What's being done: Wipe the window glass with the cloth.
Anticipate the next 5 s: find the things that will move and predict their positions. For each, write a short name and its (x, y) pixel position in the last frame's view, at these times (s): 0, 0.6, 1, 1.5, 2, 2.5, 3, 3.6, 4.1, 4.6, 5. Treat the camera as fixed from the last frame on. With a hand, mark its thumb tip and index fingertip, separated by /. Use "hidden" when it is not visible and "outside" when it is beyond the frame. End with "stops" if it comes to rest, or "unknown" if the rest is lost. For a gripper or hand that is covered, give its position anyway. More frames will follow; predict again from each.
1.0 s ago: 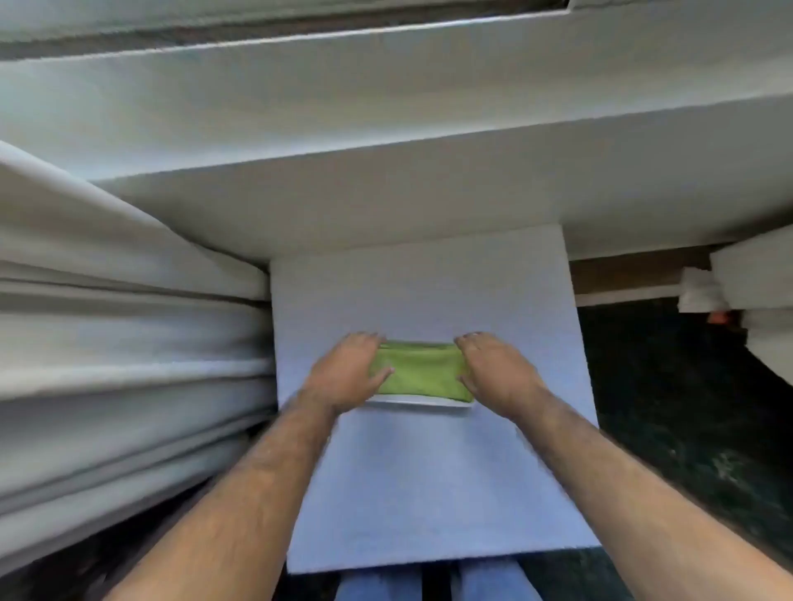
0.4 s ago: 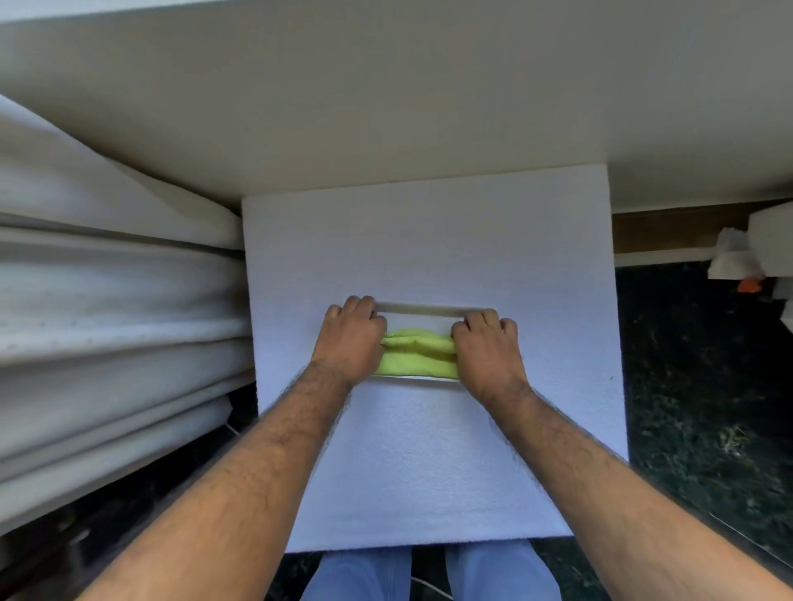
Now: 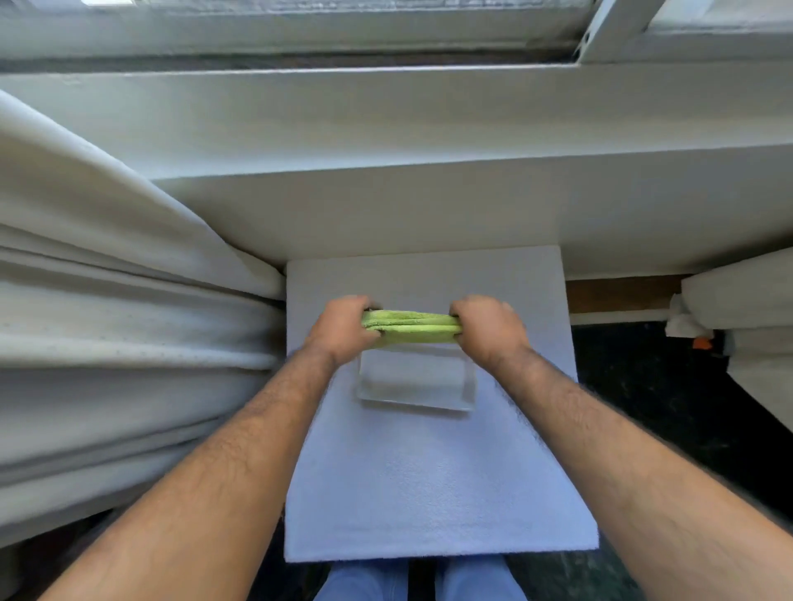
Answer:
folded green cloth: (413, 326) outside hidden hidden hidden hidden hidden hidden hidden hidden hidden
left hand: (375, 333)/(378, 314) outside unknown

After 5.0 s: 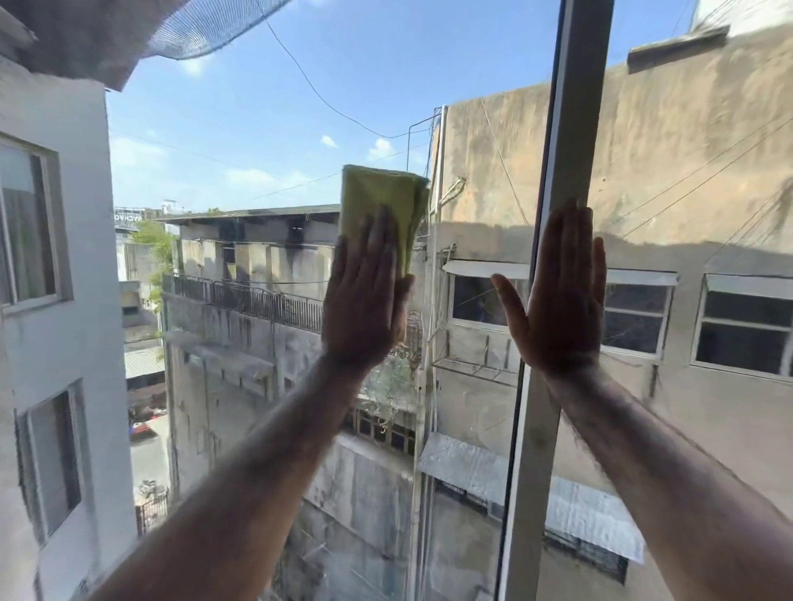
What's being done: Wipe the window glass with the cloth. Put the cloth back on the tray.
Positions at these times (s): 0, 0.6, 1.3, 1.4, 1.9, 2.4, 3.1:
folded green cloth: (378, 235) (334, 169) (391, 268) (392, 269) (392, 274) (382, 307) outside
left hand: (403, 270)/(387, 222) (376, 190)/(333, 149) (357, 231)/(377, 190) (356, 227)/(372, 169) (344, 232)/(356, 206) (302, 292)/(304, 306) outside
right hand: (503, 267)/(569, 214) (503, 269)/(570, 213) (503, 268)/(569, 213) (501, 268)/(570, 213) (446, 291)/(490, 214) (444, 297)/(456, 300) outside

